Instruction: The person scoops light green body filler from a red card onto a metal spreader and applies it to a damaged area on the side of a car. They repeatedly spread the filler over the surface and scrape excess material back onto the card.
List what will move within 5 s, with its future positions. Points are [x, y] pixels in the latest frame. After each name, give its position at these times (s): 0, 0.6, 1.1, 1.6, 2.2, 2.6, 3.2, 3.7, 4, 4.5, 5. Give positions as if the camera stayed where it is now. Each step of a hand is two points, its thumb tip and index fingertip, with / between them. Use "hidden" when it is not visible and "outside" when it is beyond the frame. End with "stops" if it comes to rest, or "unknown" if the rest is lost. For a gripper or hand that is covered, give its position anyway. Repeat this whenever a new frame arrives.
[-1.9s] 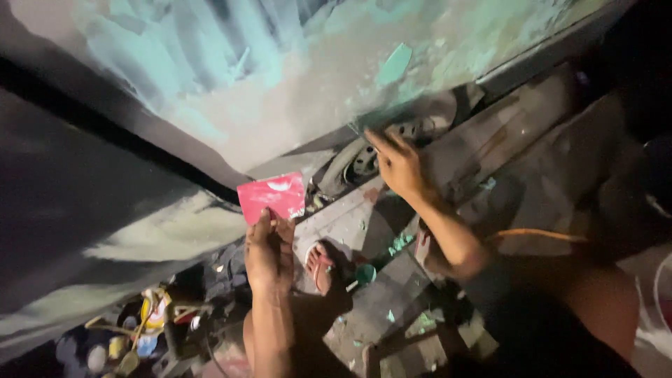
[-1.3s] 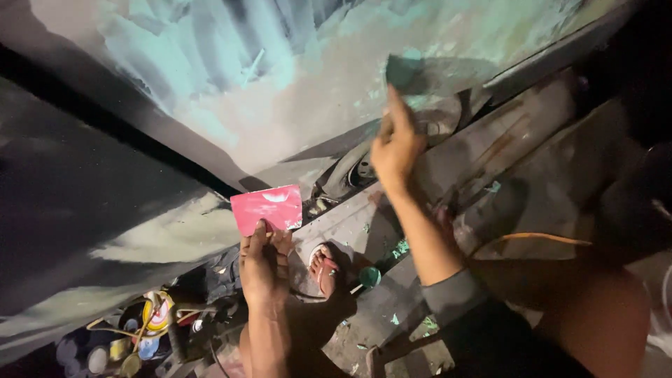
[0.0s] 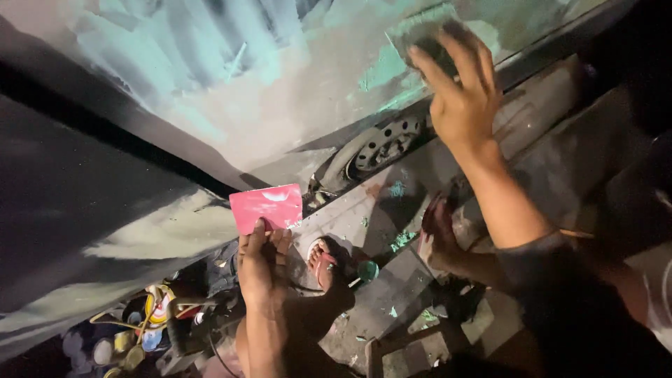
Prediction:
red plastic card: [267, 209] [266, 208] [268, 206] [267, 207] [271, 206] [272, 205] [269, 209] [274, 211] [281, 201] [280, 203] [269, 209]
metal filler spreader: [425, 36] [398, 117] [385, 109] [376, 24] [384, 131] [399, 67] [420, 14] [400, 101] [404, 97] [399, 111] [412, 50]
left hand: [262, 226]/[260, 218] [262, 223]/[260, 219] [262, 222]/[260, 224] [260, 223]/[259, 218] [264, 222]/[263, 226] [267, 221]/[264, 220] [264, 225]/[263, 224] [265, 225]/[267, 229] [272, 218]/[276, 217] [272, 216]/[273, 220] [262, 224]/[261, 224]
right hand: [439, 64]/[411, 53] [418, 128]/[388, 124] [405, 130]/[370, 121] [384, 44]/[366, 36] [414, 146]/[375, 142] [396, 79]/[385, 74] [432, 29]/[414, 19] [400, 121]/[387, 108] [411, 125]/[396, 116] [407, 129]/[391, 119] [416, 81]/[407, 54]

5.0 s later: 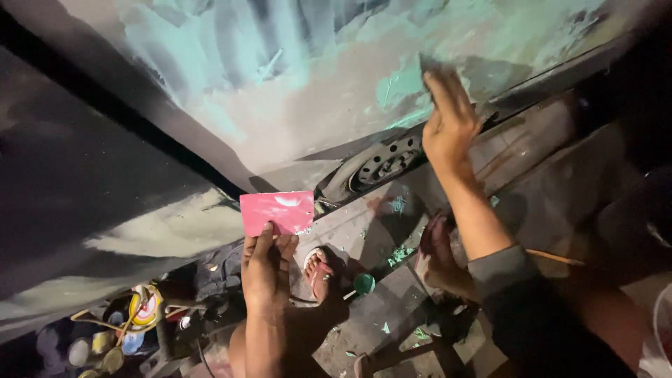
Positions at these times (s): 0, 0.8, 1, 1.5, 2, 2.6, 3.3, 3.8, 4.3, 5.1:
red plastic card: [277, 213] [286, 212] [279, 211] [282, 208] [291, 205] [290, 209] [295, 205] [296, 206] [299, 204] [290, 209]
metal filler spreader: [434, 71] [423, 64] [412, 49] [397, 139] [429, 121] [435, 91] [510, 21] [461, 112] [425, 85] [441, 56]
left hand: [269, 228]/[268, 228] [277, 226]/[278, 229] [270, 223]/[271, 227] [274, 224]/[272, 226] [283, 219]/[280, 217] [281, 222]/[279, 223] [287, 219]/[285, 217] [286, 218]/[287, 221] [289, 218]/[289, 218] [281, 222]/[281, 222]
right hand: [436, 100]/[429, 75] [437, 89]/[420, 72] [429, 77]/[412, 55] [418, 162]/[402, 143] [424, 141]/[416, 130] [433, 109]/[420, 100] [522, 42]/[498, 30] [450, 119]/[439, 117] [417, 115]/[406, 102] [439, 79]/[424, 72]

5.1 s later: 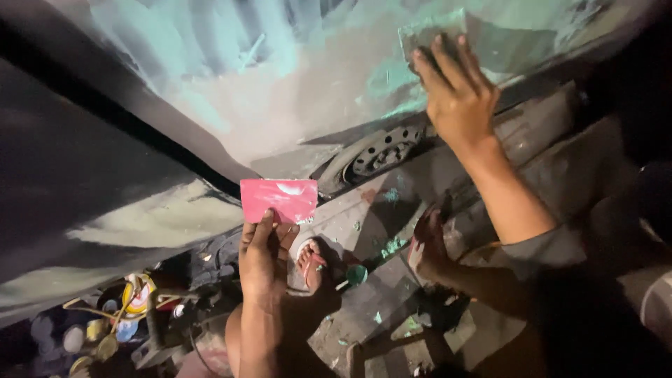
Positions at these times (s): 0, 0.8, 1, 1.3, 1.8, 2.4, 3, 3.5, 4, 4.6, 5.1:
red plastic card: [279, 201] [288, 197] [282, 196] [286, 199] [283, 203] [290, 198] [280, 199] [281, 206] [324, 201] [315, 200] [313, 203]
metal filler spreader: [434, 40] [434, 11] [413, 46] [400, 105] outside [416, 120] outside [377, 126] [399, 152] [386, 164] [378, 176]
left hand: [269, 215]/[270, 214] [278, 211]/[278, 211] [274, 211]/[272, 206] [278, 213]/[279, 215] [276, 216]/[273, 219] [281, 213]/[280, 212] [270, 214]/[268, 212] [271, 219]/[273, 220] [307, 209]/[305, 201] [297, 211]/[296, 207] [296, 213]/[295, 211]
right hand: [431, 64]/[416, 56] [436, 39]/[422, 27] [411, 68]/[396, 56] [394, 127]/[384, 118] [480, 9]/outside [416, 144]/[397, 128] [475, 2]/outside [374, 142]/[360, 132] [400, 165]/[411, 143] [394, 182]/[404, 153] [385, 196]/[392, 167]

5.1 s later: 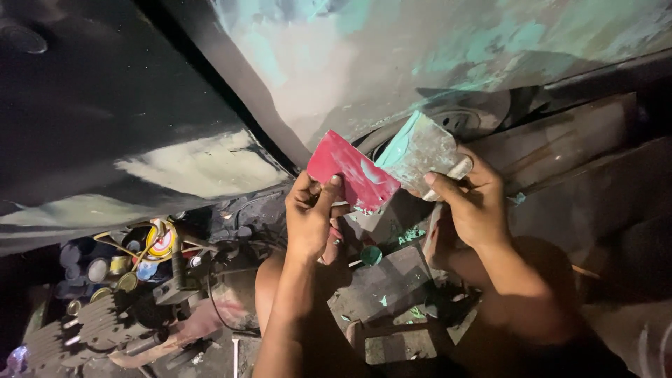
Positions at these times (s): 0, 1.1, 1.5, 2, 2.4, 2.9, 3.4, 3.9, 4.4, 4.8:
red plastic card: [352, 172] [333, 166] [355, 174] [376, 177] [366, 177] [351, 176] [352, 187] [376, 180] [375, 186] [359, 184]
metal filler spreader: [424, 155] [389, 196] [410, 163] [427, 168] [444, 153] [407, 189] [413, 167] [445, 162] [404, 182] [401, 187]
left hand: [333, 179]/[333, 177] [317, 172]/[317, 173] [350, 179]/[345, 191] [354, 200]/[370, 181] [348, 186]/[343, 194] [333, 180]/[331, 185] [349, 191]/[351, 186] [352, 201]/[360, 189] [365, 187]/[362, 191] [337, 188]/[339, 191]
right hand: [427, 176]/[440, 149] [401, 223]/[391, 209] [420, 181]/[421, 171] [426, 180]/[435, 164] [447, 175]/[464, 161] [413, 211]/[414, 194] [412, 181]/[425, 158] [457, 172]/[461, 157] [421, 194]/[412, 186] [428, 205]/[421, 194]

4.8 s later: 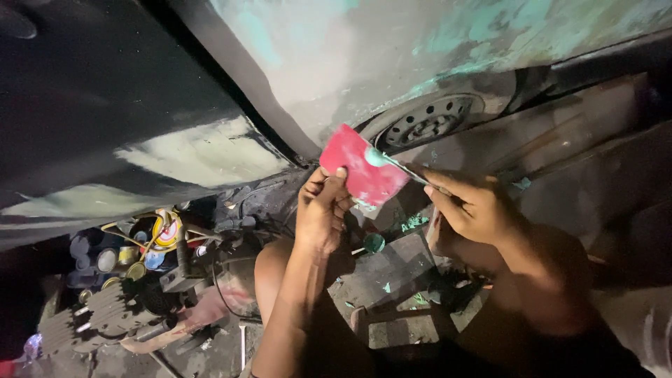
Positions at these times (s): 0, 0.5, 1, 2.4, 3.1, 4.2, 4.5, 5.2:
red plastic card: [362, 168] [334, 146] [312, 154] [262, 249] [278, 254] [310, 188] [324, 144] [415, 141]
metal filler spreader: [404, 169] [437, 140] [431, 132] [427, 224] [401, 237] [390, 183] [439, 138] [449, 129]
left hand: [340, 172]/[342, 175] [323, 164]/[318, 186] [302, 178]/[303, 181] [245, 294]/[235, 286] [260, 300]/[250, 295] [289, 208]/[288, 215] [312, 162]/[310, 164] [398, 161]/[409, 148]
right hand: [433, 187]/[425, 176] [448, 155]/[458, 131] [446, 138]/[454, 148] [417, 228]/[397, 219] [373, 243]/[359, 221] [399, 175]/[389, 150] [445, 154]/[451, 129] [458, 157]/[463, 130]

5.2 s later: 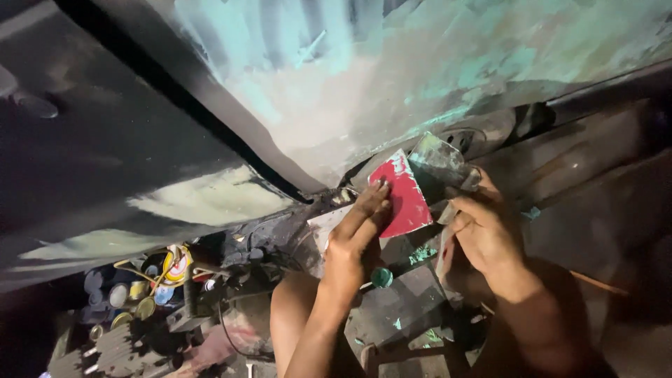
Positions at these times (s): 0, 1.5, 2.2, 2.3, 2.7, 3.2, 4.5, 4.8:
red plastic card: [400, 195] [359, 208] [329, 161] [327, 155] [317, 143] [356, 168] [357, 177] [340, 174]
metal filler spreader: [441, 173] [402, 202] [402, 172] [399, 161] [406, 140] [406, 146] [393, 167] [385, 168]
left hand: [384, 215]/[396, 202] [343, 205]/[345, 210] [321, 180]/[318, 191] [321, 174]/[316, 183] [316, 160]/[309, 170] [352, 172]/[352, 160] [346, 186]/[350, 183] [328, 187]/[333, 187]
right hand: [451, 200]/[454, 173] [419, 222]/[415, 210] [421, 187]/[431, 166] [415, 170]/[423, 153] [421, 146]/[427, 143] [421, 152]/[422, 141] [411, 176]/[405, 171] [409, 175]/[401, 167]

